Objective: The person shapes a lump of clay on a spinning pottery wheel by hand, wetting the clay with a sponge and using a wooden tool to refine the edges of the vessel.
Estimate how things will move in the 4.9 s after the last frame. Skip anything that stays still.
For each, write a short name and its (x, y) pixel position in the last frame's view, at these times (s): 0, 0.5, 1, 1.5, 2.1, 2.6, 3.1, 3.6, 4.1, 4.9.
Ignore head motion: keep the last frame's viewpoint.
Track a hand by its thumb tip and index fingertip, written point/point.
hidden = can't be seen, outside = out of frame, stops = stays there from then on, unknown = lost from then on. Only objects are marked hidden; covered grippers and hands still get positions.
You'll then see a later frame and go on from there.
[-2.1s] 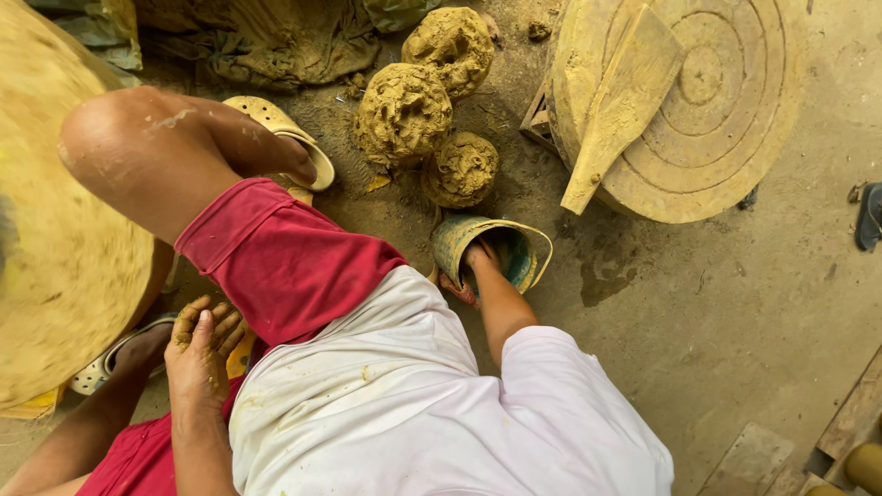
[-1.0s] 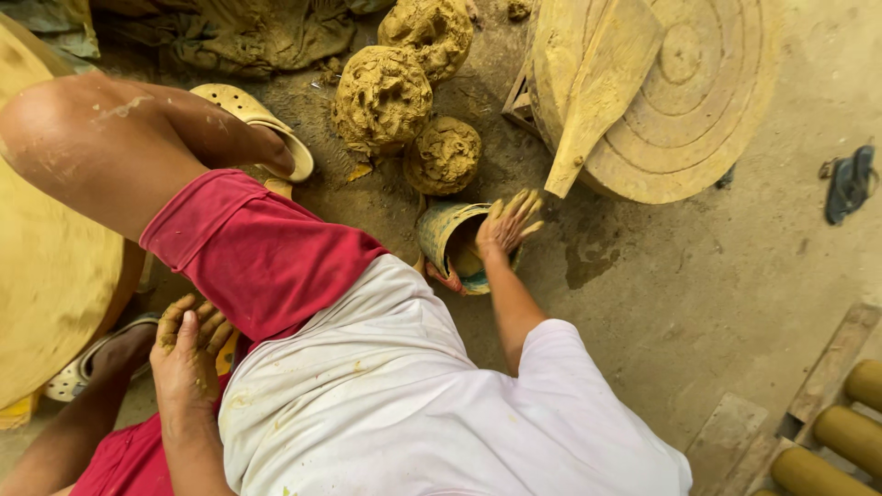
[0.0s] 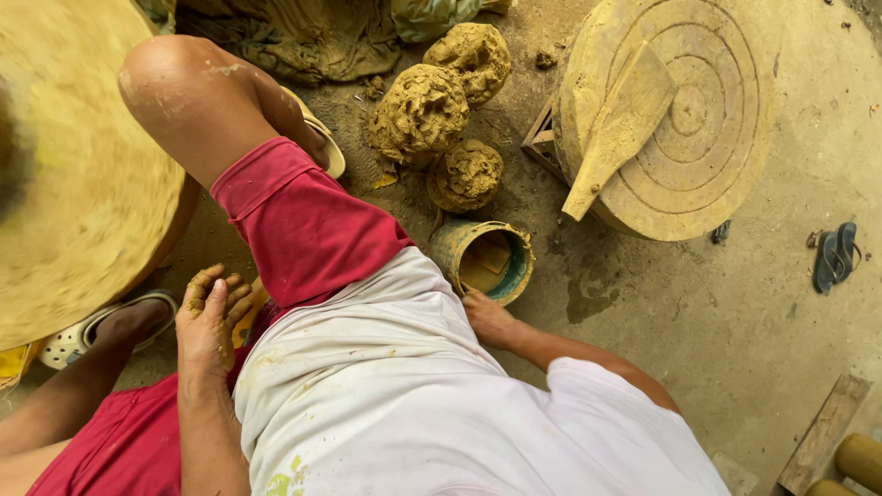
red cloth strip: (509, 255) (536, 234) (477, 255) hidden hidden hidden hidden hidden (537, 262) (556, 269)
left hand: (219, 283)/(220, 270) (200, 283)/(200, 269) (180, 285)/(178, 273) (210, 269)/(212, 258) (207, 270)/(208, 258) (169, 281)/(169, 267) (155, 261)/(159, 246) (156, 263)/(157, 249) (385, 187)/(387, 147) (549, 267)/(555, 260)
right hand: (461, 329)/(448, 315) (531, 260)/(536, 236) (471, 256)/(467, 247) (466, 259)/(466, 254) (471, 259)/(470, 257) (466, 247)/(464, 246) (463, 247)/(461, 248) (467, 241)/(464, 244) (513, 260)/(533, 244) (524, 270)/(536, 262)

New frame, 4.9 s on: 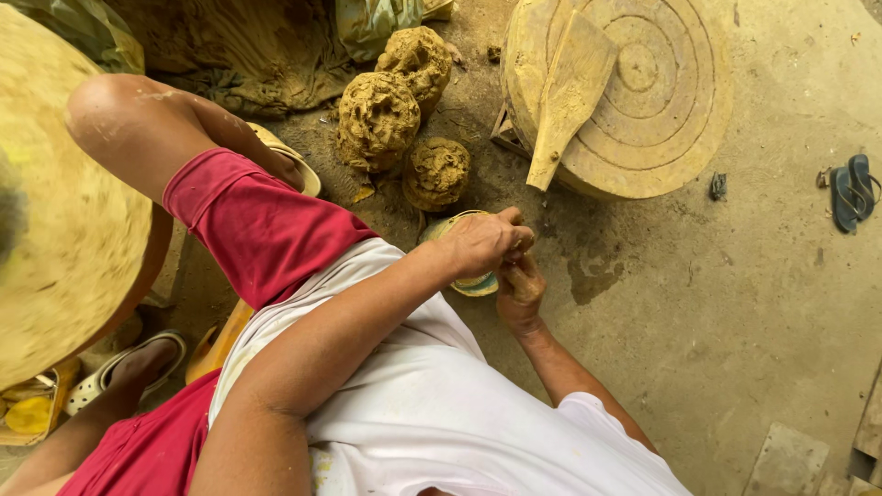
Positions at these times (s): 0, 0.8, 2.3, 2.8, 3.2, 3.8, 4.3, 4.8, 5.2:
red cloth strip: (515, 256) (524, 244) hidden outside outside (9, 164) (19, 173) (23, 171) (14, 174)
round pottery wheel: (52, 207) (52, 207) (52, 207) (40, 210) outside (27, 196) stops
left hand: (514, 257)/(519, 248) (533, 263)/(537, 247) outside (57, 321)/(48, 364) outside outside (38, 309)/(32, 344) (38, 322)/(53, 345) (108, 297)/(128, 341)
right hand: (496, 265)/(504, 254) (480, 274)/(477, 256) unknown

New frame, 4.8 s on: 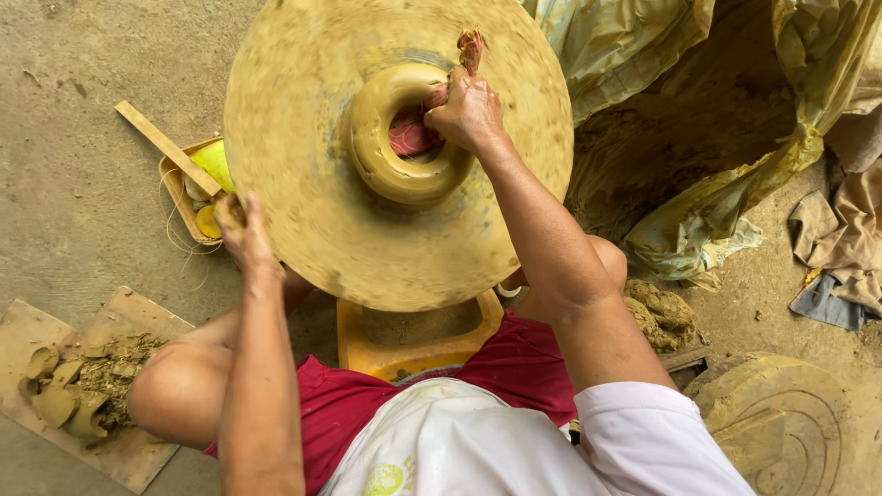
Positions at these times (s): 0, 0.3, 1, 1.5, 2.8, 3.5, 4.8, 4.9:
red cloth strip: (418, 128) (412, 124) (412, 130) (416, 123) (392, 122) (408, 139) (380, 179) (390, 187)
round pottery wheel: (398, 145) (392, 140) (391, 144) (391, 144) (374, 170) stops
wet clay vessel: (409, 134) (406, 127) (408, 135) (411, 133) (386, 124) (402, 139) (371, 183) (382, 194)
yellow plastic stool: (418, 351) (418, 351) (418, 351) (418, 351) (411, 350) (335, 354) (282, 371) (278, 368)
left hand: (261, 198)/(228, 197) (327, 246)/(277, 262) (270, 214)/(245, 216) (265, 204)/(228, 213) (434, 340)/(420, 348) (364, 340)/(361, 330) (319, 363)/(323, 339) (309, 352)/(317, 333)
right hand: (433, 118)/(453, 90) (429, 113)/(451, 88) (430, 117)/(452, 92) (432, 117)/(454, 92) (425, 116)/(451, 91) (432, 133)/(456, 109) (407, 185)/(437, 166) (413, 186)/(440, 170)

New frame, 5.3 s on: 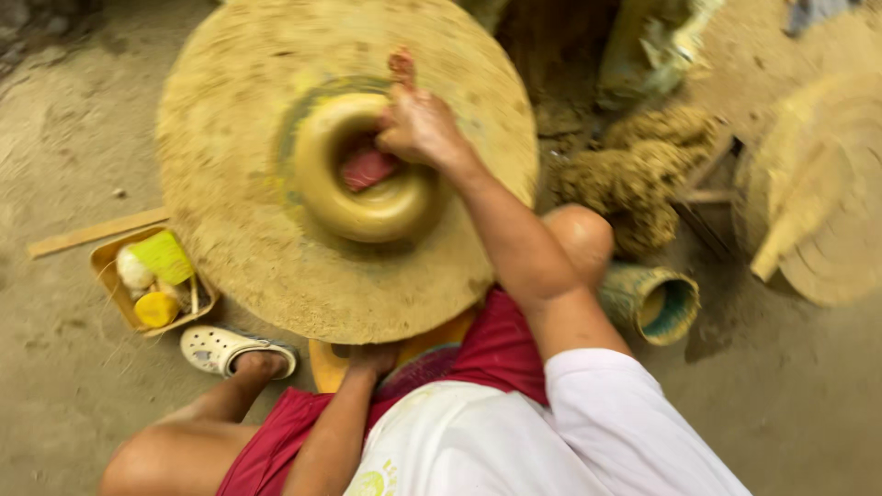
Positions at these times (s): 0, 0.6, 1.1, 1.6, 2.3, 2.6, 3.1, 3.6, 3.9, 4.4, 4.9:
red cloth strip: (371, 165) (361, 212) (361, 212) (361, 212) (361, 212) (361, 212) (361, 212) (361, 212) (350, 173) (288, 164) (309, 147)
small clay-stained bucket: (650, 303) (650, 303) (620, 300) (594, 304) (589, 319) (591, 325) (582, 327) (577, 309) stops
round pottery wheel: (347, 163) (347, 163) (347, 163) (347, 163) (347, 163) (347, 163) (347, 163) (312, 160) (311, 156) (323, 157) (323, 153)
wet clay vessel: (364, 167) (338, 182) (338, 182) (338, 182) (338, 182) (338, 182) (338, 182) (338, 182) (338, 182) (338, 182) (324, 143)
yellow plastic stool: (386, 358) (353, 373) (372, 377) (367, 340) stops
left hand: (401, 335)/(390, 318) (370, 373)/(353, 351) (375, 389)/(351, 376) (389, 380)/(365, 364) (392, 359)/(373, 333) (391, 357)/(372, 335) (386, 360)/(369, 334) (163, 253)/(112, 250) (195, 263)/(154, 271) (143, 191)/(82, 196) (192, 198)/(150, 201)
right hand: (386, 138)/(392, 121) (635, 237)/(672, 218) (590, 303)/(591, 300) (558, 304)/(560, 296) (556, 296)/(566, 295) (557, 295)/(569, 297) (623, 308)/(635, 301) (477, 173)/(474, 136) (405, 125)/(395, 121) (453, 24)/outside (352, 121)/(368, 82)

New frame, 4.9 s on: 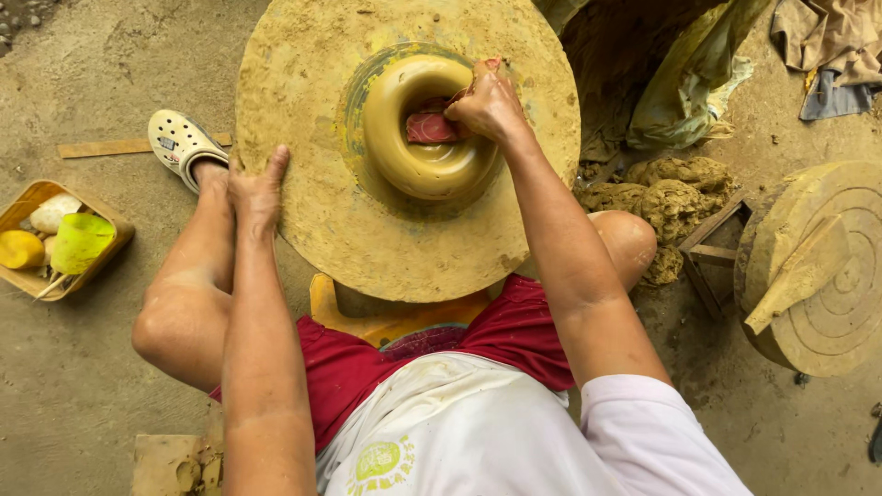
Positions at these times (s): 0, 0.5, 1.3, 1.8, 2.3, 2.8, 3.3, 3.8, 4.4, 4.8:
red cloth strip: (436, 124) (441, 130) (446, 121) (451, 127) (454, 124) (456, 121) (459, 111) (456, 125) stops
wet clay vessel: (429, 127) (430, 131) (432, 119) (434, 121) (435, 124) (437, 124) (441, 113) (435, 121) (434, 119) (434, 126)
left hand: (290, 149)/(242, 144) (273, 185)/(243, 183) (323, 245)/(297, 248) (373, 265)/(371, 278) (471, 319)/(466, 310) (448, 296)/(456, 276) (305, 229)/(276, 236) (281, 175)/(241, 174) (296, 204)/(270, 209) (301, 218)/(271, 223)
right hand: (456, 113)/(476, 82) (458, 117)/(476, 85) (461, 110)/(484, 87) (464, 113)/(487, 92) (465, 115)/(489, 91) (466, 116)/(491, 90) (467, 110)/(495, 81) (464, 115)/(490, 88) stops

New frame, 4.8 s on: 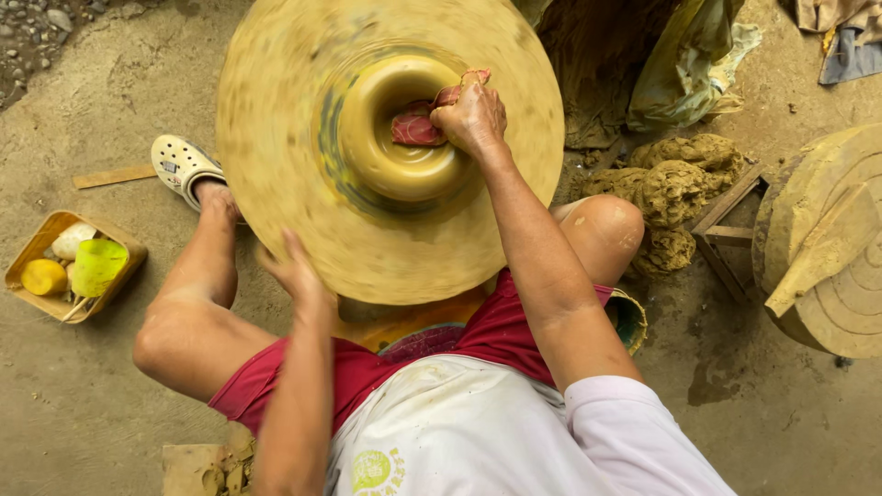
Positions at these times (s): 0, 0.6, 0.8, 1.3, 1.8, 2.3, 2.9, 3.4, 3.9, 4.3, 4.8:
left hand: (291, 229)/(266, 235) (335, 256)/(337, 266) (441, 311)/(442, 317) (450, 319)/(450, 307) (263, 186)/(213, 191) (243, 180)/(208, 183) (225, 189)/(206, 195) (232, 166)/(205, 165) (440, 311)/(434, 304) (280, 147)/(271, 148) (420, 310)/(418, 309)
right hand: (438, 114)/(464, 84) (440, 110)/(463, 86) (438, 112)/(460, 89) (438, 113)/(461, 90) (443, 109)/(465, 87) (443, 111)/(464, 90) (447, 103)/(464, 84) (449, 101)/(467, 85) (453, 99)/(470, 85) (454, 95)/(467, 82) (447, 98)/(462, 84)

